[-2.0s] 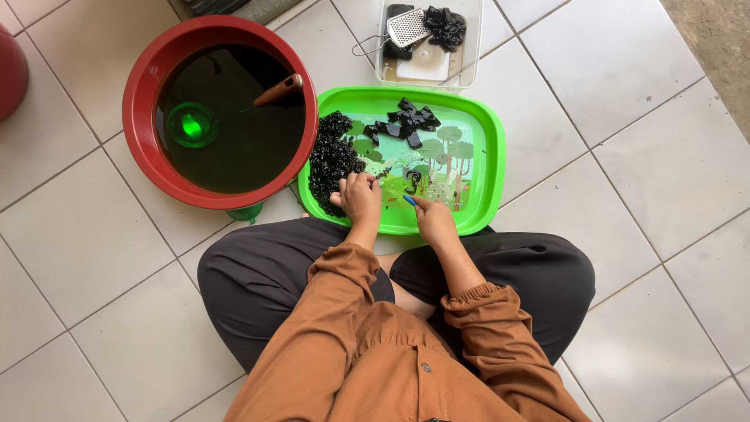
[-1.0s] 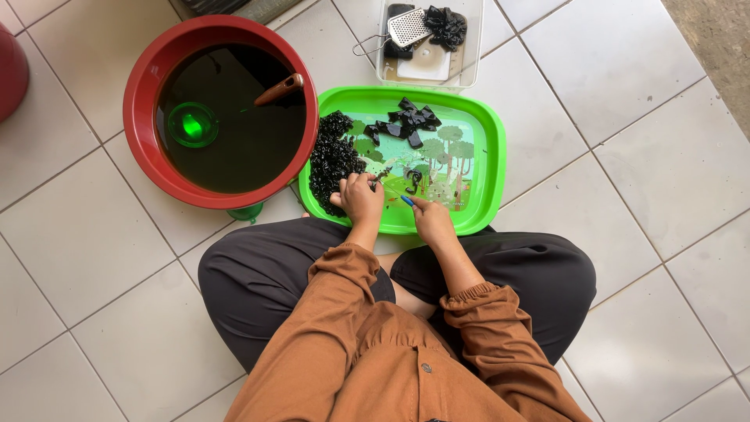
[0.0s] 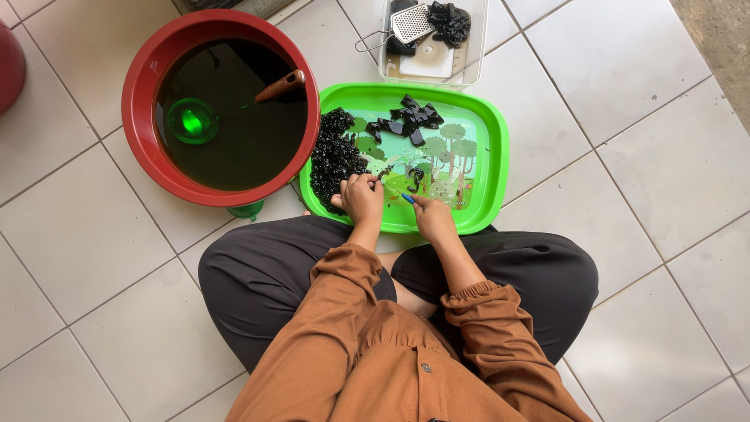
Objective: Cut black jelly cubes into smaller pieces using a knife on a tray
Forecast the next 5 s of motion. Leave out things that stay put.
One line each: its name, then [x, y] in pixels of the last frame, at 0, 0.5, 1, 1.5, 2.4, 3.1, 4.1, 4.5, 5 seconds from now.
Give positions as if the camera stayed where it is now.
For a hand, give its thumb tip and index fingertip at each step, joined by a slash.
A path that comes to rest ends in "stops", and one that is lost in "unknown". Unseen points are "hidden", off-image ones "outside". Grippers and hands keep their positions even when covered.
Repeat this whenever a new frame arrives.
blue-handled knife: [403, 195] [406, 197] [393, 203] [428, 196] [453, 169] [447, 170] [407, 189] [421, 183] [418, 184]
bunch of black jelly strips: [416, 175] [416, 175] [416, 175] [416, 175] [423, 168] [402, 164] [375, 163] [384, 168] [387, 168]
left hand: [377, 184]/[374, 181] [375, 182]/[373, 179] [357, 178]/[363, 174] [391, 186]/[395, 172] [419, 178]/[420, 166] [406, 171]/[403, 168] [376, 167]/[375, 159] [384, 178]/[387, 167] [388, 172]/[388, 153]
right hand: [413, 205]/[408, 197] [416, 207]/[410, 199] [405, 213]/[397, 202] [439, 210]/[433, 200] [470, 191]/[460, 177] [462, 189]/[453, 176] [424, 204]/[417, 195] [432, 192]/[430, 187] [427, 193]/[425, 189]

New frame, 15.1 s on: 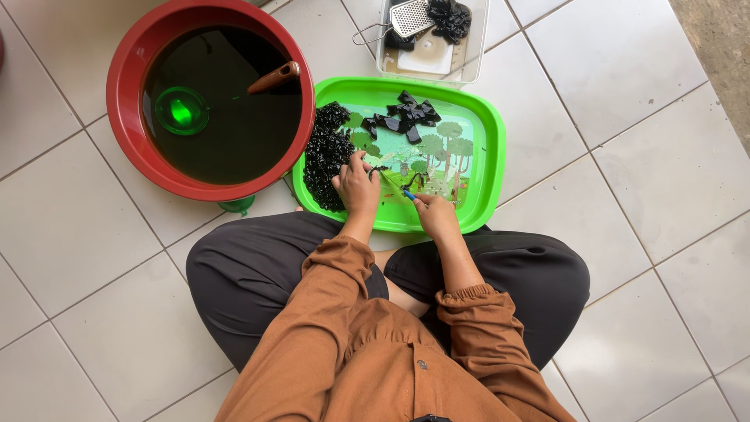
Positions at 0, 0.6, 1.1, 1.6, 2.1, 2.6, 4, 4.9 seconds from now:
blue-handled knife: [404, 191] [398, 187] [398, 189] [401, 192] [396, 189] [401, 191] [400, 196] [427, 188]
thin black jelly strip: [414, 178] [414, 178] [414, 178] [414, 178] [414, 178] [414, 178] [414, 178] [376, 155]
left hand: [374, 176]/[364, 154] [374, 177]/[366, 156] [373, 177]/[364, 155] [373, 176]/[364, 155] [372, 178]/[362, 155] [371, 177]/[360, 154] [364, 178]/[365, 166] [379, 177]/[379, 158]
right hand: [414, 201]/[412, 197] [408, 196]/[405, 191] [407, 199]/[404, 194] [410, 203]/[407, 200] [406, 198]/[403, 193] [410, 202]/[408, 197] [411, 212]/[406, 203] [442, 205]/[436, 196]

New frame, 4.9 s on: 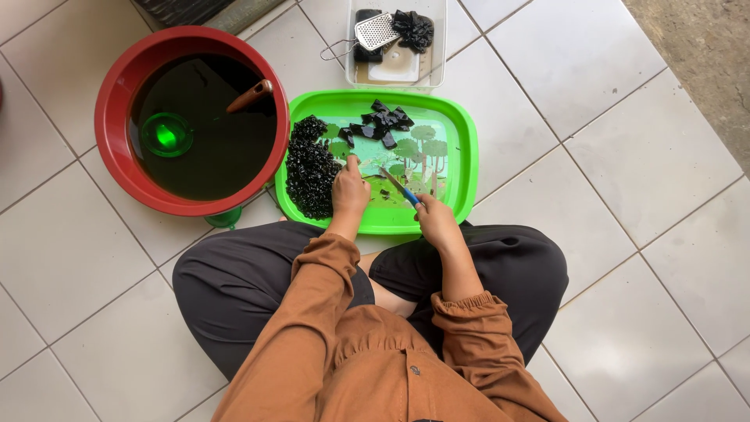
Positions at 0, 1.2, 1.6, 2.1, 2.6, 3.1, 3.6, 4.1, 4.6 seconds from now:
blue-handled knife: [404, 190] [401, 194] [395, 202] [398, 190] [396, 192] [398, 193] [392, 193] [396, 199] [389, 195]
thin black jelly strip: [355, 163] [367, 183] stops
left hand: [359, 184]/[357, 165] [368, 191]/[368, 181] [365, 183]/[358, 185] [367, 188]/[364, 180] [372, 184]/[368, 176] [370, 182]/[364, 181] stops
right hand: [420, 205]/[415, 197] [413, 209]/[412, 202] [408, 216]/[406, 208] [409, 205]/[407, 194] [405, 207]/[402, 193] [407, 207]/[403, 194] [401, 207]/[397, 194] [408, 214]/[405, 201] [399, 210]/[396, 196]

